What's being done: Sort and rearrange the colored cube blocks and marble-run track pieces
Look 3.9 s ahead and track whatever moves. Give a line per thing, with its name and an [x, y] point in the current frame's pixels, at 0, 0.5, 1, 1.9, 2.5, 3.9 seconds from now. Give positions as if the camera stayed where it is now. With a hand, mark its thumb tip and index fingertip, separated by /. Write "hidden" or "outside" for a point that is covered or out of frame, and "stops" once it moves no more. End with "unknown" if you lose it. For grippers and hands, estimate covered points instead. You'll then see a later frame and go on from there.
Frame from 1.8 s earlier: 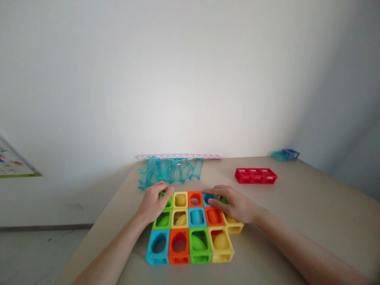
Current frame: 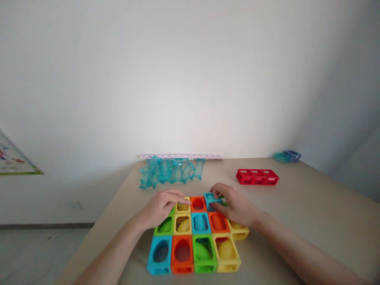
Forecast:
multicolored cube block assembly: [194, 232] [194, 232] [194, 232] [194, 232] [194, 241] [195, 241]
light blue cube block: [212, 200] [212, 190] [199, 215] [192, 204] [191, 203] [188, 199]
left hand: [178, 198]/[192, 204] [183, 202]/[193, 196] [190, 225]/[194, 203] [189, 215]/[186, 197] [189, 212]/[185, 196] [187, 206]/[183, 191]
right hand: [214, 202]/[217, 201] [214, 196]/[220, 195] [209, 217]/[197, 196] [205, 213]/[214, 218] [205, 221]/[211, 229] [204, 231]/[212, 228]

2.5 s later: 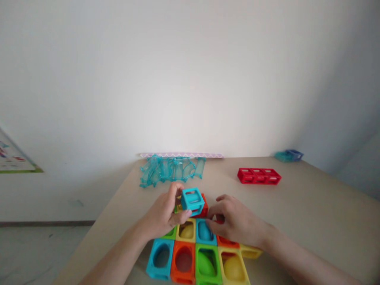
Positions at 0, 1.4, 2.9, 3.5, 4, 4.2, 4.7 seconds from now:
light blue cube block: [192, 202] [190, 198] [184, 194] [186, 196] [183, 200] [183, 205] [183, 204]
light blue cube block: [205, 231] [208, 224] [221, 201] [205, 193] [203, 197] [206, 203] [204, 204]
left hand: [190, 211]/[187, 196] [188, 205]/[185, 190] [180, 195]/[177, 185] [183, 205]/[178, 186] [184, 204]/[188, 184] [183, 203]/[189, 188] [182, 198]/[190, 189]
right hand: [207, 220]/[212, 229] [206, 231]/[214, 228] [226, 185]/[232, 203] [213, 202]/[214, 205] [209, 213]/[211, 212] [212, 213]/[217, 221] [211, 211]/[214, 221]

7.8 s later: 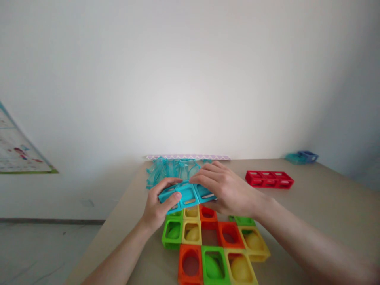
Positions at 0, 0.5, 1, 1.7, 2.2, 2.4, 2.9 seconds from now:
light blue cube block: [169, 199] [220, 178] [281, 212] [296, 226] stops
light blue cube block: [188, 196] [235, 179] [304, 218] [330, 236] stops
light blue cube block: [206, 194] [254, 175] [290, 195] [356, 230] stops
left hand: [180, 193]/[181, 183] [167, 184]/[174, 176] [170, 186]/[173, 179] [170, 185]/[173, 179] [173, 186]/[175, 180] [173, 186]/[176, 182] [184, 195]/[186, 197]
right hand: [201, 201]/[192, 186] [248, 182]/[236, 170] [277, 190]/[265, 172] [281, 196]/[272, 179] [280, 195]/[270, 181] [276, 190]/[271, 174] [193, 204]/[199, 209]

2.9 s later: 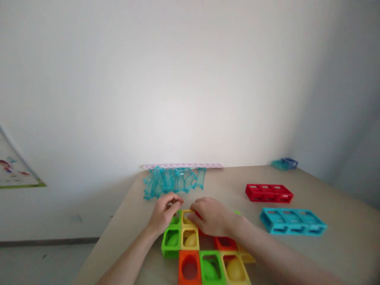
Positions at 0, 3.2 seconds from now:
right hand: [189, 211]/[195, 215] [219, 194]/[207, 201]

